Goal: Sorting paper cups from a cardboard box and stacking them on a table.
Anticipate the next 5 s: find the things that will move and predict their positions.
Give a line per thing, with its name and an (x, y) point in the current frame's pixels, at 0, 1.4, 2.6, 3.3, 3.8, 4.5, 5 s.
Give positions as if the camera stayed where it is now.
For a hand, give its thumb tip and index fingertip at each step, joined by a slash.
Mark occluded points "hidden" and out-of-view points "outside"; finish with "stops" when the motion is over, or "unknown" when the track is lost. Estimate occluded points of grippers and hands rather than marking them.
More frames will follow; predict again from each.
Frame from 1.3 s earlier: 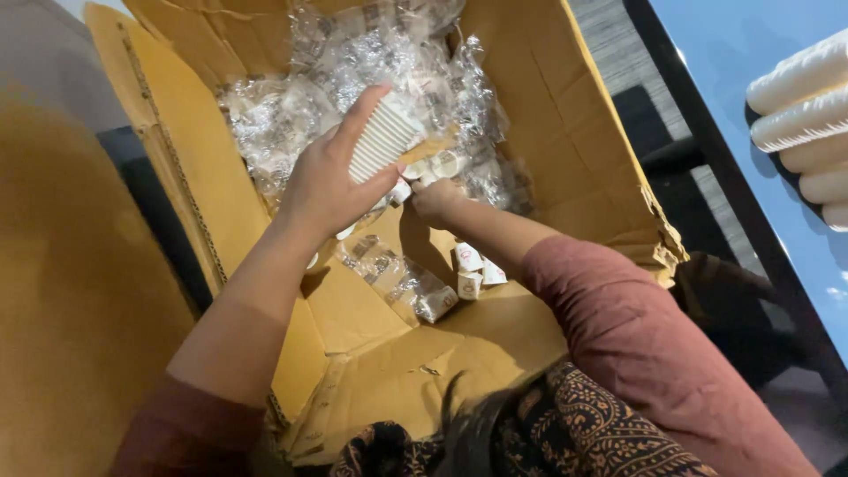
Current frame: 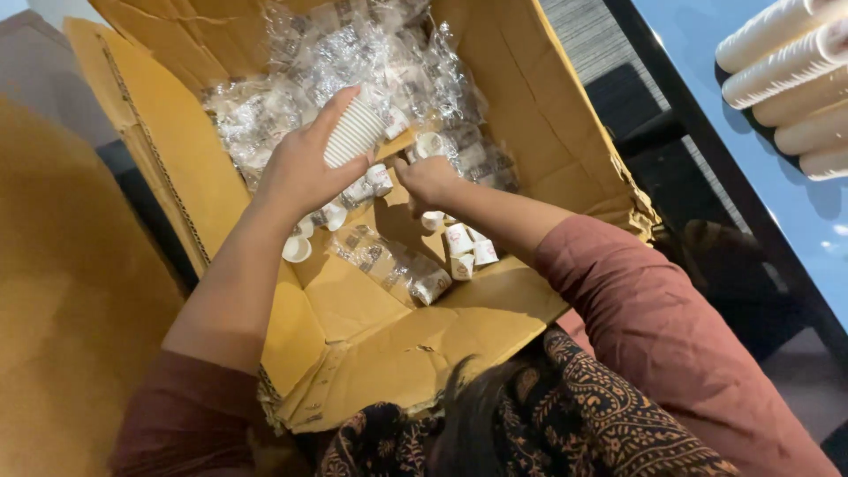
tall stack of white paper cups: (351, 134) (375, 155) (337, 117) (338, 118) (347, 118) (349, 123) (372, 162)
crumpled clear plastic wrappers: (364, 60) (364, 60) (374, 261) (384, 283) stops
left hand: (368, 162)/(354, 84) (378, 189)/(386, 105) (362, 142)/(323, 57) (359, 146)/(326, 69) (362, 149)/(326, 77) (366, 152)/(346, 72) (376, 203)/(386, 106)
right hand: (410, 196)/(399, 161) (406, 130)/(399, 119) (407, 194)/(376, 170) (413, 262)/(407, 257) (422, 263)/(397, 257) (409, 107)/(407, 97) (405, 114)/(391, 134)

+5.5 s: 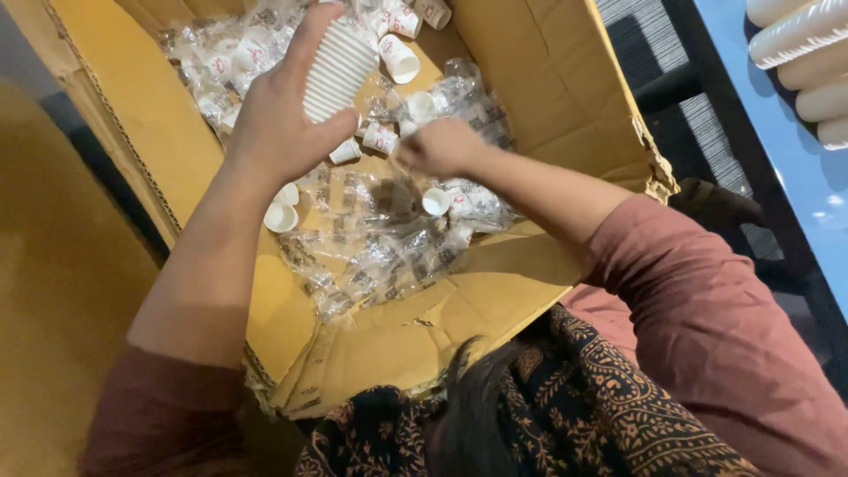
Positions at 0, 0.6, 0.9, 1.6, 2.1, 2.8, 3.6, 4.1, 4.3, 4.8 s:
tall stack of white paper cups: (335, 72) (353, 86) (364, 103) (350, 58) (359, 85) (362, 77) (482, 130) outside outside outside
left hand: (355, 118)/(346, 14) (364, 124)/(357, 19) (364, 137)/(357, 37) (371, 120)/(362, 5) (363, 130)/(359, 23) (370, 127)/(365, 3) (443, 159)/(463, 33) (743, 207)/(730, 237) (734, 241)/(711, 227) (457, 185)/(429, 105)
right hand: (405, 148)/(411, 158) (424, 144)/(418, 142) (409, 51)/(388, 29) (398, 41)/(410, 51) (447, 7)/(468, 2) (407, 99)/(410, 91) (488, 99)/(495, 43) (727, 272)/(813, 259) (827, 199)/outside (776, 166)/outside

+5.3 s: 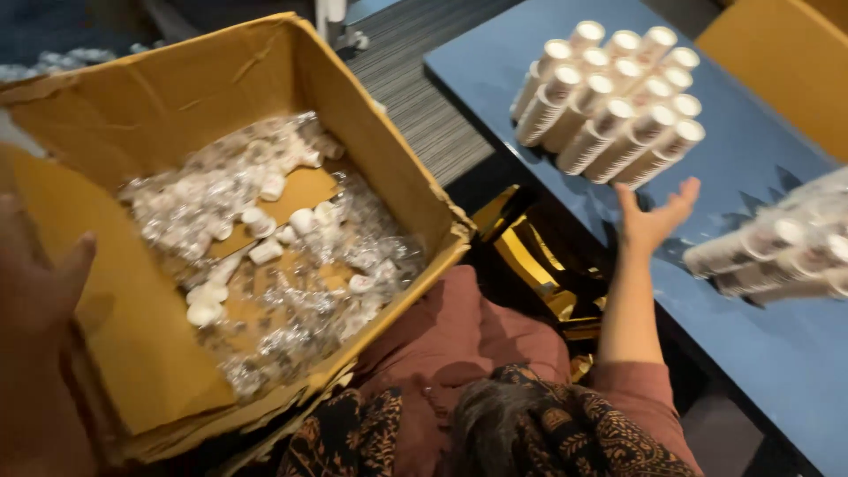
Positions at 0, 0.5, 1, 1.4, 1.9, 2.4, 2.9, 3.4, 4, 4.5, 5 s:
crumpled clear plastic wrappers: (298, 325) (298, 325) (298, 325) (299, 323) (331, 345) stops
left hand: (85, 232)/(9, 205) (205, 243)/(169, 180) (210, 251)/(198, 227) (309, 300)/(294, 290) (275, 278)/(251, 284) (297, 272)/(289, 267) (266, 303)/(250, 296) (284, 328)/(264, 317) (287, 294)/(281, 269) (271, 297)/(272, 290) (262, 332)/(258, 323)
right hand: (616, 188)/(684, 179) (339, 199)/(303, 153) (370, 290)/(353, 260) (340, 317)/(337, 291) (340, 261)/(351, 218) (312, 285)/(303, 262) (343, 288)/(348, 261) (357, 299)/(357, 271) (345, 289)/(351, 241) (338, 273)/(348, 245) (365, 275)/(382, 259)

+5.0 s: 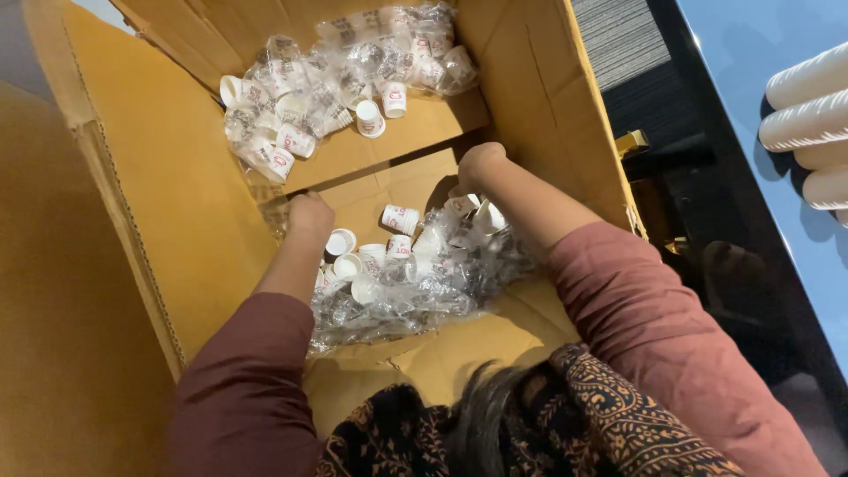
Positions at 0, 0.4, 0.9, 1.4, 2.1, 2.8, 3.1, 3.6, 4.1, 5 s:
crumpled clear plastic wrappers: (411, 285) (411, 285) (411, 285) (411, 285) (411, 285) (405, 88) (404, 103) (341, 124) (350, 153) (341, 276)
left hand: (319, 221)/(315, 208) (328, 179)/(304, 160) (336, 252)/(315, 211) (395, 201)/(368, 174) (357, 192)/(329, 138) (342, 185)/(337, 146) (363, 336)/(375, 286) (316, 182)/(254, 115) (349, 205)/(335, 155) (374, 243)/(388, 213)
right hand: (451, 195)/(474, 178) (448, 190)/(462, 156) (453, 226)/(444, 195) (438, 192)/(452, 145) (419, 203)/(405, 137) (451, 181)/(434, 103) (458, 287)/(416, 208) (415, 167)/(403, 107) (421, 192)/(417, 177) (418, 208)/(413, 192)

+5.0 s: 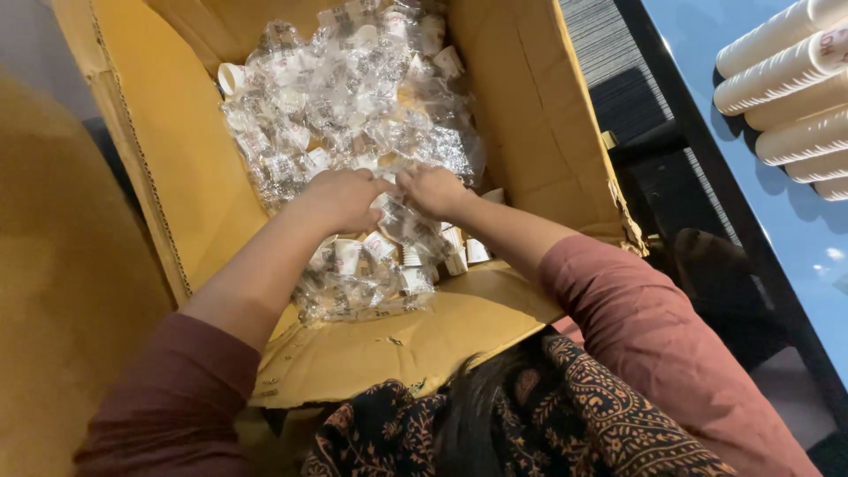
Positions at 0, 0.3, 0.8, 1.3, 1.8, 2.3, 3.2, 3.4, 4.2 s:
short stack of white paper cups: hidden hidden (367, 131) (384, 168) (364, 136) (332, 122) (381, 141) stops
left hand: (372, 218)/(385, 194) (369, 234)/(378, 220) (387, 156)/(372, 123) (396, 193)/(380, 145) (403, 159)/(381, 121) (376, 126)/(339, 112) (413, 152)/(389, 132) stops
right hand: (411, 197)/(407, 182) (409, 192)/(407, 179) (381, 118)/(389, 111) (414, 183)/(417, 173) (368, 120)/(373, 106) (390, 224)/(387, 211) (439, 149)/(427, 123) (409, 194)/(410, 190) (425, 184)/(428, 179)

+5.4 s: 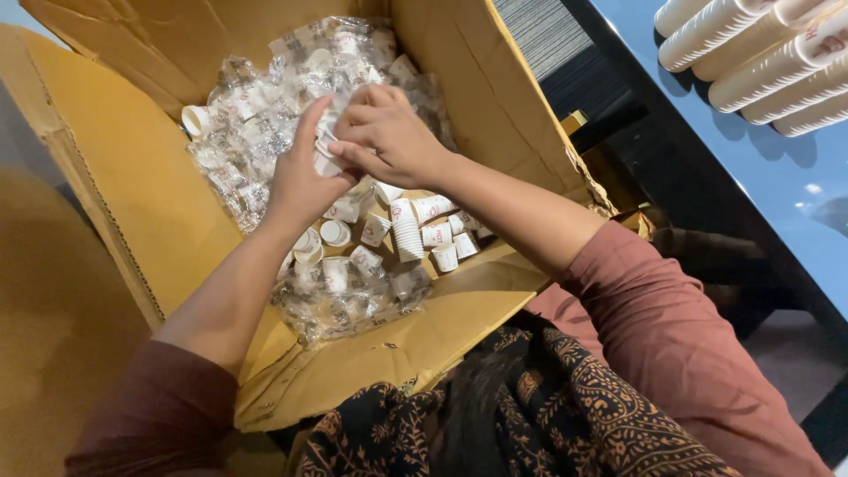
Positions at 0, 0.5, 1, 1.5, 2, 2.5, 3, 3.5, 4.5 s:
short stack of white paper cups: (330, 152) (348, 162) (362, 165) (350, 169) (350, 231) (341, 209) (353, 187) (312, 192) (305, 179)
large cardboard box: (325, 192) (325, 192) (325, 192) (325, 192) (325, 192) (330, 178) (338, 178) (301, 224) (301, 224)
left hand: (363, 173)/(335, 106) (376, 170)/(350, 146) (387, 180)/(364, 150) (383, 183)/(353, 151) (388, 229)/(374, 178) (374, 219)/(340, 192) (390, 207)/(356, 177) (354, 196)/(309, 162) (348, 183)/(295, 151)
right hand: (334, 148)/(343, 153) (402, 208)/(386, 201) (405, 206)/(393, 199) (386, 198)/(382, 190) (355, 233)/(334, 202) (468, 301)/(447, 256) (493, 308)/(464, 300) (388, 214)/(372, 205) (411, 162)/(399, 123)

